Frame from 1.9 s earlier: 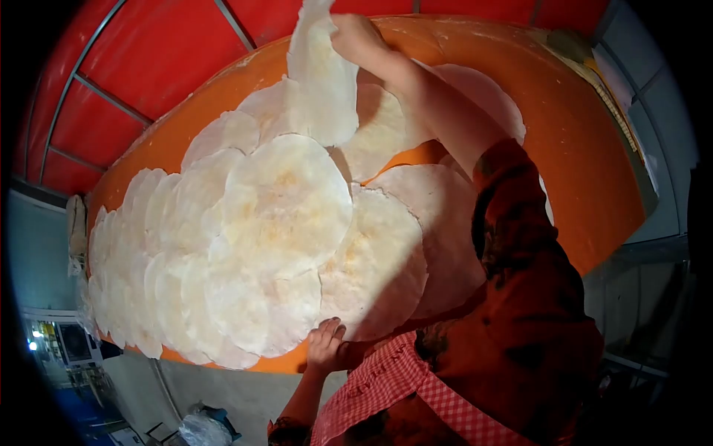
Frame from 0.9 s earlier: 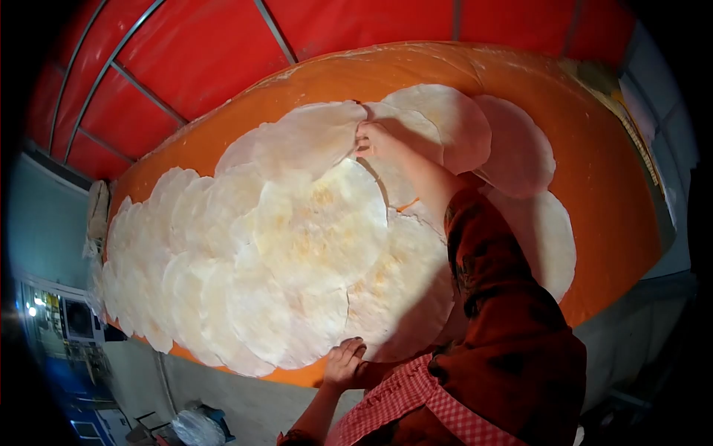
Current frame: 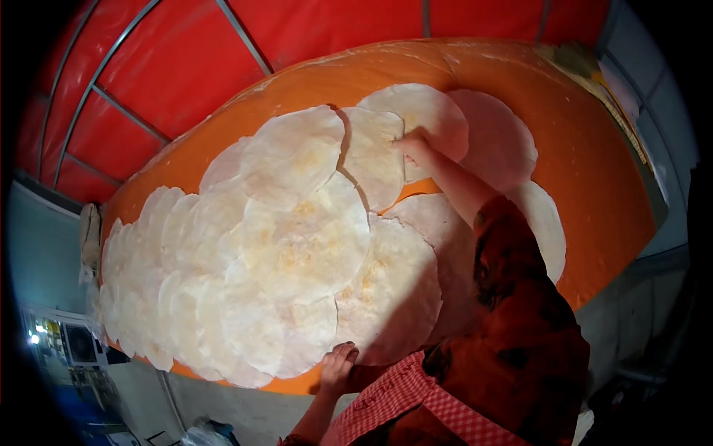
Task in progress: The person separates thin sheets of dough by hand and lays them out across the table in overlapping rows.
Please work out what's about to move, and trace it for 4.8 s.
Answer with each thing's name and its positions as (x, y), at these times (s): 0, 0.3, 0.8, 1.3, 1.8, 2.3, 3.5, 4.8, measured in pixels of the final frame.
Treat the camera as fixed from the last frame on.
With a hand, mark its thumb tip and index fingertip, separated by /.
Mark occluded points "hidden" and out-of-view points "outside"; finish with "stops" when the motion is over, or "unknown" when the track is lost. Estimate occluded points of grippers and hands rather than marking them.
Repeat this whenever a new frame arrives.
thin round dough sheet: (372, 156) (369, 141) (371, 132) (343, 226) (343, 254) (347, 260) (359, 264) (359, 264)
thin round dough sheet: (423, 117) (423, 117) (423, 117) (423, 117) (423, 117) (423, 117) (410, 134) (382, 95)
right hand: (394, 148)/(401, 151) (402, 114)/(400, 103) (348, 69)/(339, 66) (420, 170)/(410, 168) (330, 189)/(324, 188) (411, 204)/(405, 207) (436, 161)/(435, 162) (409, 72)/(409, 73)

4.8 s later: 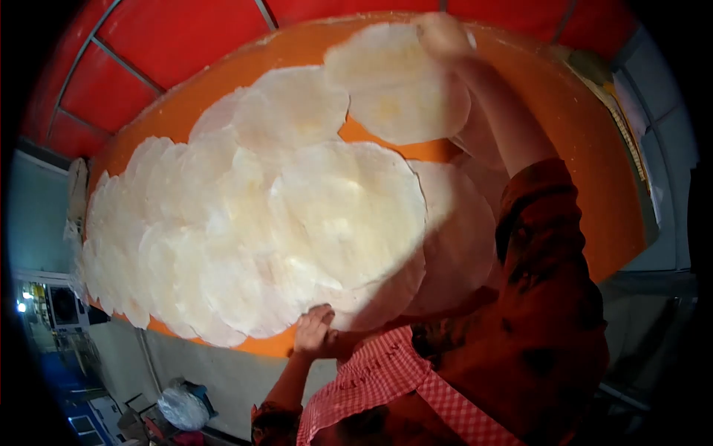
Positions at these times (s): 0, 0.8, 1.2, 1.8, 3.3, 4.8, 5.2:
thin round dough sheet: (390, 54) (380, 134) stops
thin round dough sheet: (477, 134) (477, 134) (477, 134) (477, 134) (477, 134) (477, 134) (494, 117)
thin round dough sheet: (523, 208) (523, 208) (523, 208) (507, 210) (493, 213) (465, 245) (465, 245)
left hand: (333, 330)/(332, 316) (335, 333)/(333, 319) (334, 338)/(332, 325) (341, 340)/(341, 327) (391, 350)/(391, 350) (437, 311)/(435, 310) (436, 310)/(436, 309)
right hand: (421, 35)/(421, 35) (493, 243)/(496, 240) (477, 277)/(474, 276) (522, 294)/(521, 292) (564, 307)/(562, 303) (502, 170)/(501, 154) (508, 166)/(499, 155)

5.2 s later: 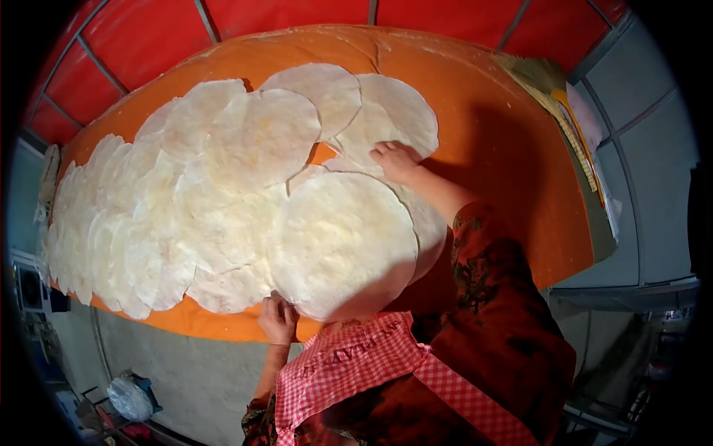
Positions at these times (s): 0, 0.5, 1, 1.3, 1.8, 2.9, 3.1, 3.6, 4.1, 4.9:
thin round dough sheet: (388, 120) (401, 72) (421, 93) (388, 62) (361, 160) stops
thin round dough sheet: (428, 232) (428, 232) (428, 232) (428, 232) (428, 232) (437, 242) (440, 241) (442, 253) (439, 244) (439, 229)
left hand: (283, 302)/(282, 301) (284, 304)/(282, 303) (284, 307)/(281, 306) (284, 308)/(281, 306) (283, 308)/(281, 307) (289, 296)/(286, 297) (293, 295)/(291, 298) (292, 301)/(289, 301) (297, 310)/(289, 306) (296, 304)/(288, 301)
right hand: (383, 167)/(374, 155) (430, 76)/(425, 75) (450, 81)/(441, 78) (404, 59)/(401, 60) (390, 236)/(382, 220) (427, 255)/(427, 256) (435, 255)/(433, 254) (461, 256)/(459, 259) (469, 229)/(476, 235) (433, 127)/(435, 129)

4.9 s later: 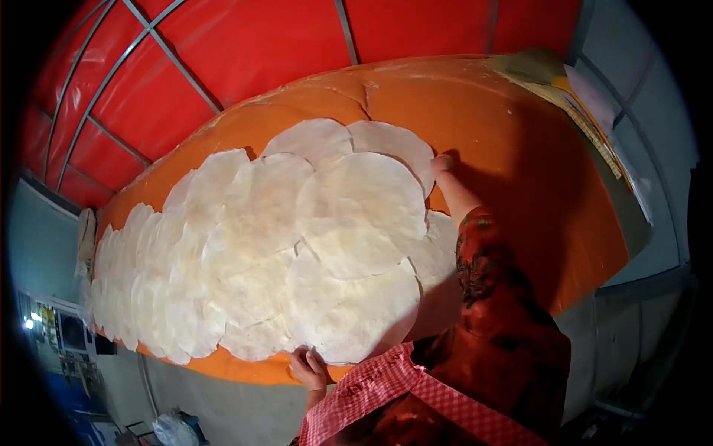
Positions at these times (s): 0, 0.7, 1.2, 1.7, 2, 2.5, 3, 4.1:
left hand: (309, 353)/(304, 350) (308, 356)/(300, 353) (304, 368)/(301, 364) (338, 441)/(333, 441) outside (313, 445)/outside (304, 434)/(304, 436) outside
right hand: (432, 159)/(435, 160) (473, 184)/(473, 179) (365, 344)/(357, 340) (347, 387)/(335, 377) (348, 384)/(334, 374) (345, 389)/(331, 381) (345, 392)/(337, 384) (215, 383)/(209, 377)

